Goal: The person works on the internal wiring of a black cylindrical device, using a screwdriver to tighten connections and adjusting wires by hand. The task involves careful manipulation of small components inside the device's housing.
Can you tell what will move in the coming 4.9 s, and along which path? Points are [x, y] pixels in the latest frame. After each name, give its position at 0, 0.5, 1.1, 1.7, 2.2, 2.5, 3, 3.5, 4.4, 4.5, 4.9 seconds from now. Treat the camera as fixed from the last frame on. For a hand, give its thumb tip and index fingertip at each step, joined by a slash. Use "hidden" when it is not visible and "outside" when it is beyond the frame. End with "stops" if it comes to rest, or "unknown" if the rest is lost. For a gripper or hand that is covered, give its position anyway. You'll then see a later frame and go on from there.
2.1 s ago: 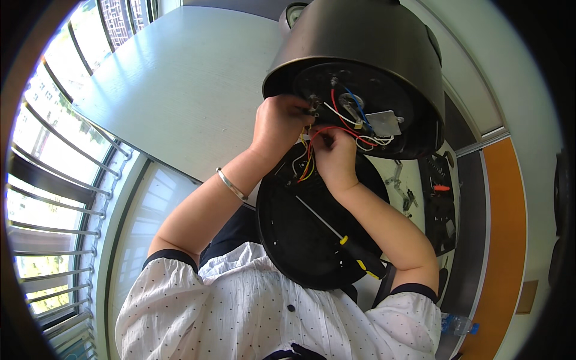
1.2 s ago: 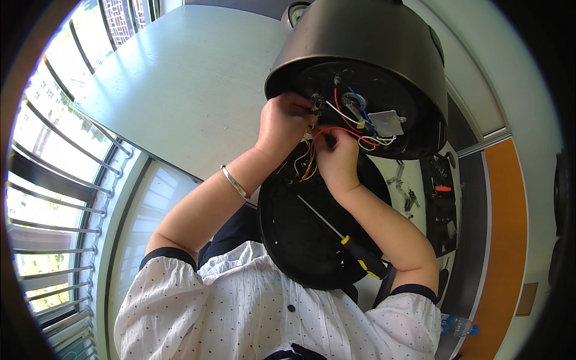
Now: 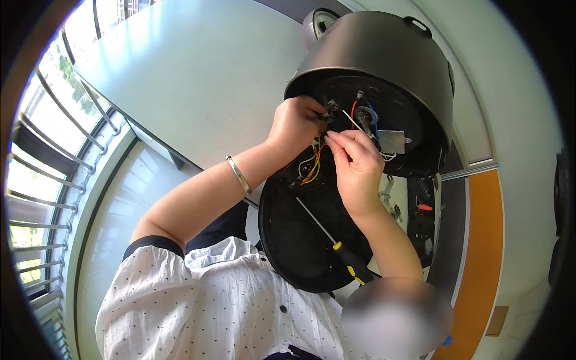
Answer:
left hand: [322, 125]/[322, 113] [320, 125]/[317, 114] [322, 128]/[321, 117] [323, 130]/[324, 122] [326, 135]/[330, 126] [328, 140]/[332, 131] [326, 141]/[329, 137] [322, 148]/[326, 144] [319, 149]/[326, 141] [319, 148]/[325, 139] [320, 146]/[322, 143]
right hand: [331, 140]/[332, 135] [335, 131]/[337, 126] [334, 133]/[335, 125] [337, 134]/[339, 125] [338, 140]/[340, 135] [340, 143]/[343, 139] [337, 149]/[340, 146] [334, 155]/[337, 152] [332, 154]/[335, 151] stops

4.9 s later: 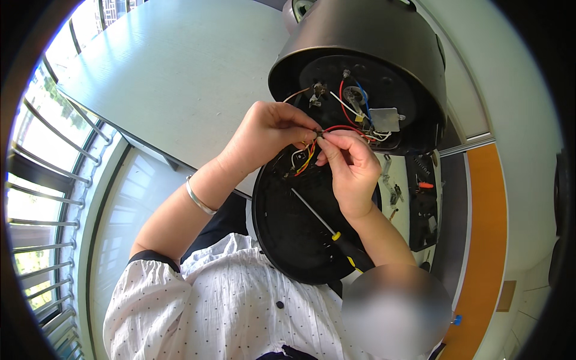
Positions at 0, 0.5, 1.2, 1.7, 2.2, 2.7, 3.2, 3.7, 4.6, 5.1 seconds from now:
left hand: [311, 132]/[313, 129] [308, 137]/[311, 133] [308, 146]/[310, 138] [305, 146]/[307, 137] [303, 149]/[307, 141] [301, 150]/[308, 142] [303, 149]/[307, 144] [305, 149]/[307, 142] [307, 143]/[310, 138] [303, 144]/[310, 141]
right hand: [323, 142]/[325, 137] [321, 145]/[326, 142] [317, 148]/[324, 146] [315, 151]/[325, 150] [318, 151]/[327, 150] [318, 153]/[325, 151] [319, 151]/[326, 150] [320, 149]/[322, 146] [320, 151]/[327, 145] [316, 154]/[324, 144]

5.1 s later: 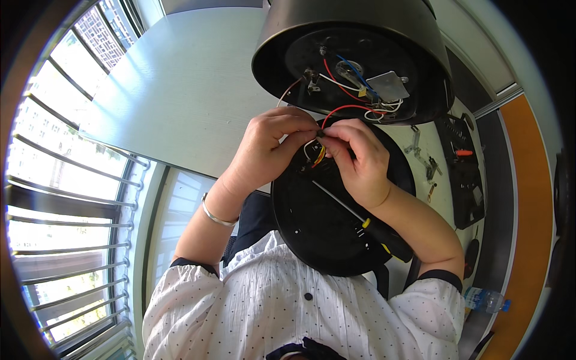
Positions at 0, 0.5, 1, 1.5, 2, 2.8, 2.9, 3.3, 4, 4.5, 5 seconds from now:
left hand: [307, 134]/[314, 129] [307, 134]/[312, 128] [309, 126]/[311, 117] [311, 102]/[313, 100] [309, 98]/[310, 98] [311, 102]/[310, 100] [309, 102]/[309, 99] [310, 100]/[307, 99] [309, 95]/[309, 84] stops
right hand: [324, 141]/[327, 130] [322, 138]/[327, 130] [321, 128]/[327, 121] [329, 108]/[324, 98] [329, 101]/[325, 96] [330, 103]/[325, 94] [329, 101]/[322, 93] [325, 98]/[322, 93] [324, 95]/[323, 92] [323, 96]/[325, 94] [324, 104]/[325, 95]

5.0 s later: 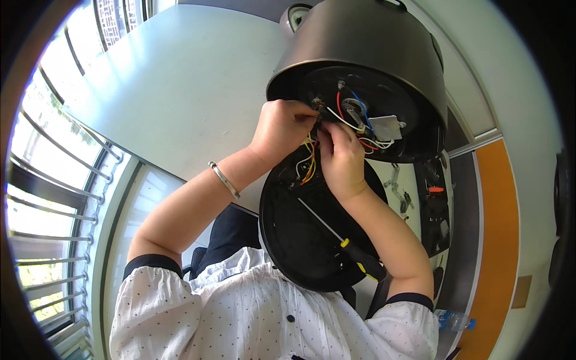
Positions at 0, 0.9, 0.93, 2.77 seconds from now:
black and yellow screwdriver: [346, 244] [346, 244] [346, 244] [357, 209]
red wire with terminal: hidden [322, 118] [321, 116] [333, 127]
left hand: [312, 118]/[315, 113] [297, 108]/[299, 101] [295, 107]/[296, 100] [311, 115]/[312, 109]
right hand: [323, 132]/[326, 125] [430, 223]/[431, 222] [433, 224]/[433, 225] [351, 198]/[344, 202]

